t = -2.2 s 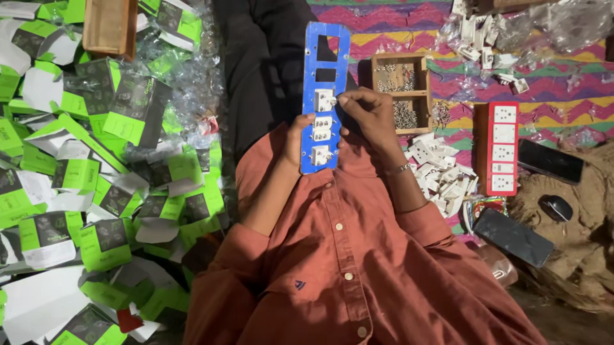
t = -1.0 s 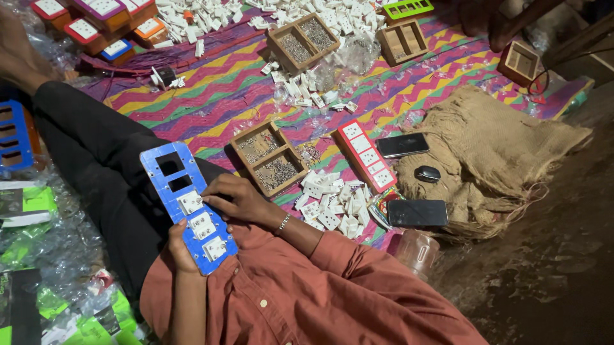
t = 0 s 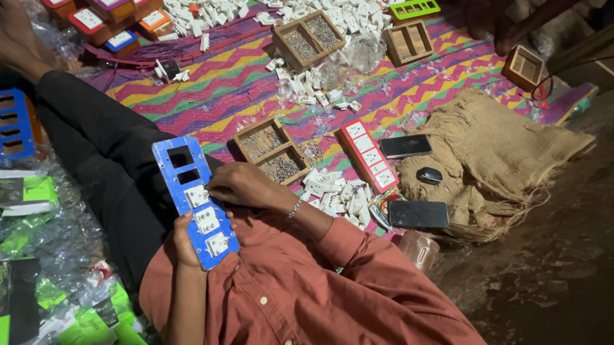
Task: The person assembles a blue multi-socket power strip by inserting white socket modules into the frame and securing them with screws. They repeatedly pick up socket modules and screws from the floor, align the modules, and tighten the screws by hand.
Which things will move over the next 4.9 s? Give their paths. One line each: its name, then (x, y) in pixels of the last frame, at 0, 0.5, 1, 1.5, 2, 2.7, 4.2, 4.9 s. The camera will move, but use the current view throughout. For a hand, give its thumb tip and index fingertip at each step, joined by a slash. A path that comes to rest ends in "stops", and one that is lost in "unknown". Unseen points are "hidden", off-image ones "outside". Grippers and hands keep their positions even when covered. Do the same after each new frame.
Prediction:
blue power strip faceplate with white sockets: (196, 202) (198, 212) (193, 217) (198, 218) (183, 218) (189, 201) (190, 198) (178, 190)
left hand: (185, 212)/(215, 203) (187, 221)/(214, 211) (185, 229)/(213, 217) (190, 230)/(214, 217) (174, 232)/(200, 213) (181, 219)/(207, 199) (181, 220)/(206, 201) (198, 220)/(159, 201)
right hand: (213, 193)/(211, 187) (216, 207)/(211, 198) (215, 216)/(205, 207) (218, 215)/(211, 202) (218, 227)/(200, 216) (225, 209)/(206, 203) (234, 203)/(201, 196) (259, 180)/(262, 175)

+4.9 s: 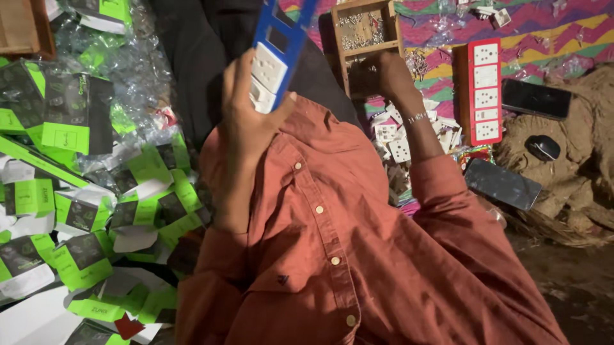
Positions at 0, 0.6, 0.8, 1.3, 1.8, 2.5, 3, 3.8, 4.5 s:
blue power strip faceplate with white sockets: (276, 48) (288, 76) (288, 76) (284, 73) (287, 72) (289, 73) (289, 70) (295, 67) (300, 66)
small metal screw: hidden hidden hidden hidden (323, 87) (298, 84) hidden hidden hidden
left hand: (289, 95)/(253, 54) (293, 98)/(270, 69) (293, 97)/(269, 70) (295, 93)/(267, 65) (298, 92)/(269, 66) (300, 93)/(274, 64) (301, 97)/(301, 79) (280, 100)/(288, 62) (288, 99)/(293, 65)
right hand: (356, 70)/(361, 66) (371, 67)/(374, 59) (377, 65)/(382, 62) (378, 63)/(378, 58) (331, 88)/(333, 98) (302, 80)/(320, 81) (355, 36)/(356, 39) (344, 29)/(354, 35) (295, 64)/(299, 62)

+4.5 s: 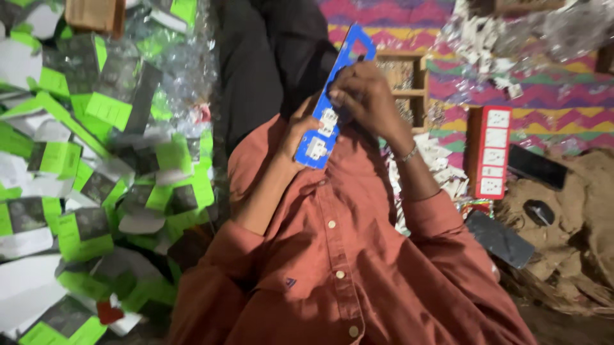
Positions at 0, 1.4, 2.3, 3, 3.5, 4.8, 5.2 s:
blue power strip faceplate with white sockets: (334, 98) (320, 104) (318, 105) (318, 106) (318, 106) stops
left hand: (317, 124)/(327, 96) (305, 119)/(318, 96) (303, 118)/(313, 93) (304, 116)/(313, 92) (304, 117)/(313, 92) (307, 120)/(318, 92) (308, 120)/(319, 93)
right hand: (332, 95)/(336, 93) (321, 93)/(324, 86) (322, 95)/(326, 87) (322, 100)/(326, 88) (322, 91)/(330, 86) stops

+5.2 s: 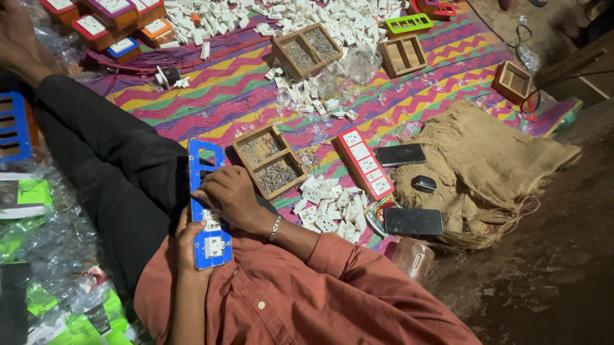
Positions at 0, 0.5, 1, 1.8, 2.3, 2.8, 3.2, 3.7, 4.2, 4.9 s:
right hand: (194, 195)/(204, 189) (205, 199)/(207, 193) (201, 198)/(203, 190) (206, 197)/(206, 188) stops

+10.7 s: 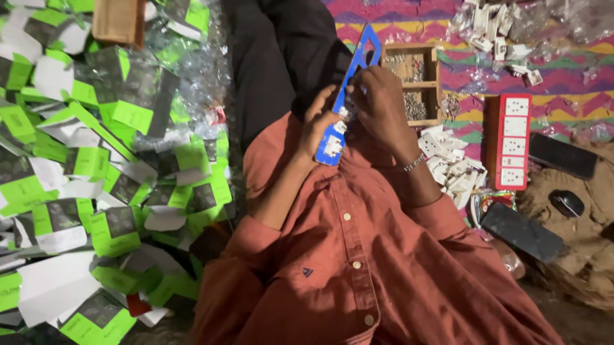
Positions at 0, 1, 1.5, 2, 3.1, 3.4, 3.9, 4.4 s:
blue power strip faceplate with white sockets: (346, 96) (345, 95) (386, 85) (393, 97) (391, 95) (393, 94) (390, 93) (379, 77)
left hand: (338, 115)/(340, 88) (337, 114)/(339, 88) (379, 124)/(385, 97) (383, 128)/(397, 110) (378, 129)/(392, 109) (378, 127)/(392, 108) (377, 126)/(390, 108) (371, 119)/(379, 93)
right hand: (350, 91)/(356, 85) (357, 90)/(358, 88) (404, 104)/(388, 98) (402, 119)/(396, 111) (401, 109)/(398, 120) (407, 107)/(405, 112) (397, 103)/(404, 114) (415, 105)/(424, 107)

